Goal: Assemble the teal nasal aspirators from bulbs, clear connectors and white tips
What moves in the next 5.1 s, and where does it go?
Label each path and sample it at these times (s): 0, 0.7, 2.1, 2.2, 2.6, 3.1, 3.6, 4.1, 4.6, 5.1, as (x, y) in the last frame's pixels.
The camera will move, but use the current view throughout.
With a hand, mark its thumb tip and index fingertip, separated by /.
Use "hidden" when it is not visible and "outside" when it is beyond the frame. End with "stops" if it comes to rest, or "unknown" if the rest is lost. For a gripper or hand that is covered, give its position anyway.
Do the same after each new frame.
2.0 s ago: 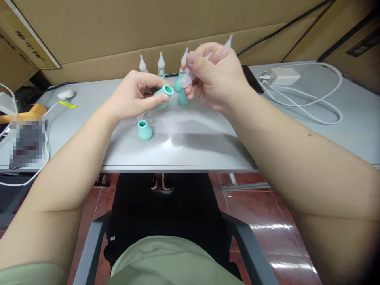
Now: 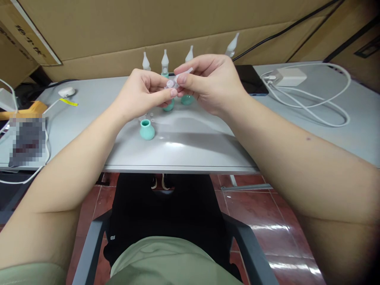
clear connector: (172, 85) (162, 73) (171, 83) (169, 81) (167, 82) (168, 86) (169, 86) (170, 90) (170, 89) (168, 87)
white tip: (185, 74) (179, 88) (173, 127) stops
left hand: (190, 96)/(174, 97) (176, 86)/(164, 85) (178, 90)/(176, 76) (178, 91)/(175, 73) (176, 78)/(163, 77) (176, 85)/(163, 78) (176, 83)/(164, 80) (183, 100)/(164, 83) (185, 94)/(162, 79) (186, 89)/(157, 81)
right hand: (169, 79)/(177, 72) (172, 88)/(178, 82) (168, 86)/(178, 70) (166, 85)/(180, 72) (167, 89)/(174, 90) (166, 84)/(178, 90) (162, 85)/(180, 87) (158, 87)/(178, 88) (160, 84)/(178, 87) (158, 89)/(177, 89)

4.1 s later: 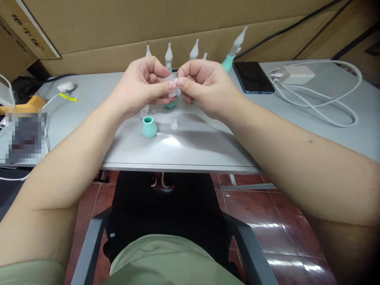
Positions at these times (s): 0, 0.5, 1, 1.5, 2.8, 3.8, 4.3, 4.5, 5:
clear connector: (172, 86) (173, 85) (171, 82) (171, 84) (173, 84) (171, 83) (168, 79) (170, 92) (167, 105)
left hand: (186, 96)/(166, 78) (188, 90)/(164, 75) (190, 85)/(159, 77) (178, 99)/(164, 80) (176, 94)/(168, 74) (186, 92)/(163, 75) (174, 89)/(160, 76) (173, 101)/(172, 87) (168, 113)/(167, 105)
right hand: (161, 82)/(181, 84) (163, 80)/(181, 84) (160, 85)/(180, 86) (169, 76)/(183, 90) (171, 74)/(182, 86) (167, 83)/(177, 85) (178, 74)/(185, 76) (170, 104)/(177, 105) (178, 113)/(177, 114)

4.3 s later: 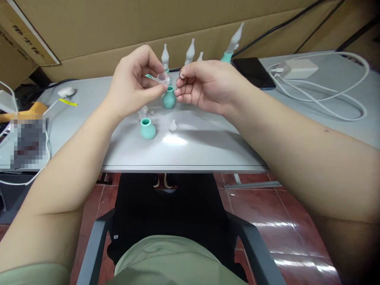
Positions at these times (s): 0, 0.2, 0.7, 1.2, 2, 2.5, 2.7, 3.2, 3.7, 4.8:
teal bulb: (148, 129) (148, 129) (148, 129) (148, 129) (148, 129) (148, 129) (149, 129) (132, 123) (122, 129) (122, 129)
clear connector: (163, 81) (167, 93) (164, 106) (164, 108) (165, 112) stops
white tip: (173, 126) (173, 126) (173, 126) (173, 126) (173, 126) (173, 124) (174, 124) (174, 124) (174, 120) (169, 86)
left hand: (170, 90)/(155, 78) (170, 102)/(169, 88) (166, 114)/(164, 106) (166, 116)/(164, 107) (166, 121)/(165, 110) (165, 109)/(165, 96) (158, 129)/(155, 113) (130, 125)/(133, 118) (140, 113)/(134, 95) (190, 86)/(180, 79)
right hand: (174, 75)/(180, 76) (167, 105)/(174, 106) (177, 113)/(175, 114) (174, 111)/(176, 110) (168, 123)/(171, 118) (172, 127)/(171, 123) (173, 125)/(173, 124) (175, 124)/(174, 123) (170, 124)/(174, 117) (159, 74)/(180, 84)

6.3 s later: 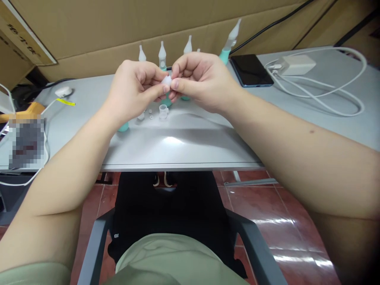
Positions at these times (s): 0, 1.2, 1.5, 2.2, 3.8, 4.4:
left hand: (207, 44)/(193, 48) (194, 74)/(172, 85) (186, 81)/(171, 86) (189, 67)/(170, 83) (152, 125)/(155, 129) unknown
right hand: (160, 91)/(172, 82) (164, 80)/(173, 79) (161, 85)/(173, 80) (153, 78)/(170, 80) (177, 120)/(174, 122) (176, 119)/(175, 121)

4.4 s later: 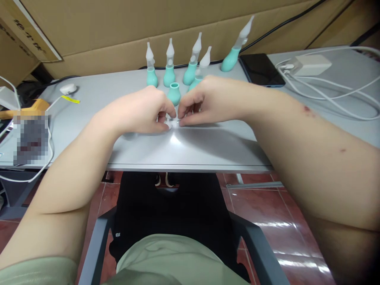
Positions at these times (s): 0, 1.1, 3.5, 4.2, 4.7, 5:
teal bulb: (195, 85) (197, 74) (176, 93) (178, 88) (197, 92) (196, 99)
clear connector: (200, 73) (207, 58) (193, 80) (196, 93) (213, 89) (209, 88)
white tip: (205, 59) (219, 41) hidden (214, 72) (226, 68) (213, 79)
right hand: (184, 119)/(183, 121) (208, 60)/(206, 26) (180, 62)/(197, 75) (191, 84)/(194, 85) (210, 85)/(210, 85) (205, 98)/(202, 92)

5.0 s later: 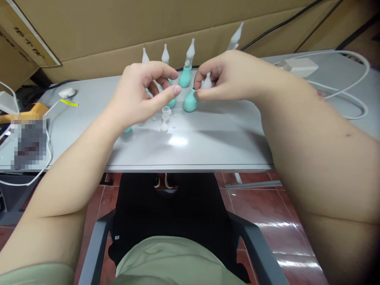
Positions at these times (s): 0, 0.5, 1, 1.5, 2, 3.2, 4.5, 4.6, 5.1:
clear connector: (202, 91) (194, 88) (183, 87) (187, 93) (181, 88) (177, 81) (180, 86) stops
white tip: (207, 82) (211, 67) (199, 76) (195, 83) (195, 128) stops
left hand: (207, 82)/(196, 67) (198, 96)/(182, 84) (199, 108)/(181, 91) (201, 102)/(180, 102) (196, 94)/(181, 91) (200, 89)/(174, 85) (203, 85)/(178, 86) (202, 86)/(180, 87) (191, 88)/(183, 86)
right hand: (200, 100)/(196, 95) (190, 85)/(200, 74) (173, 92)/(191, 78) (180, 86)/(199, 81) (193, 137)/(192, 131) (168, 87)/(185, 81) (180, 88)/(190, 82) stops

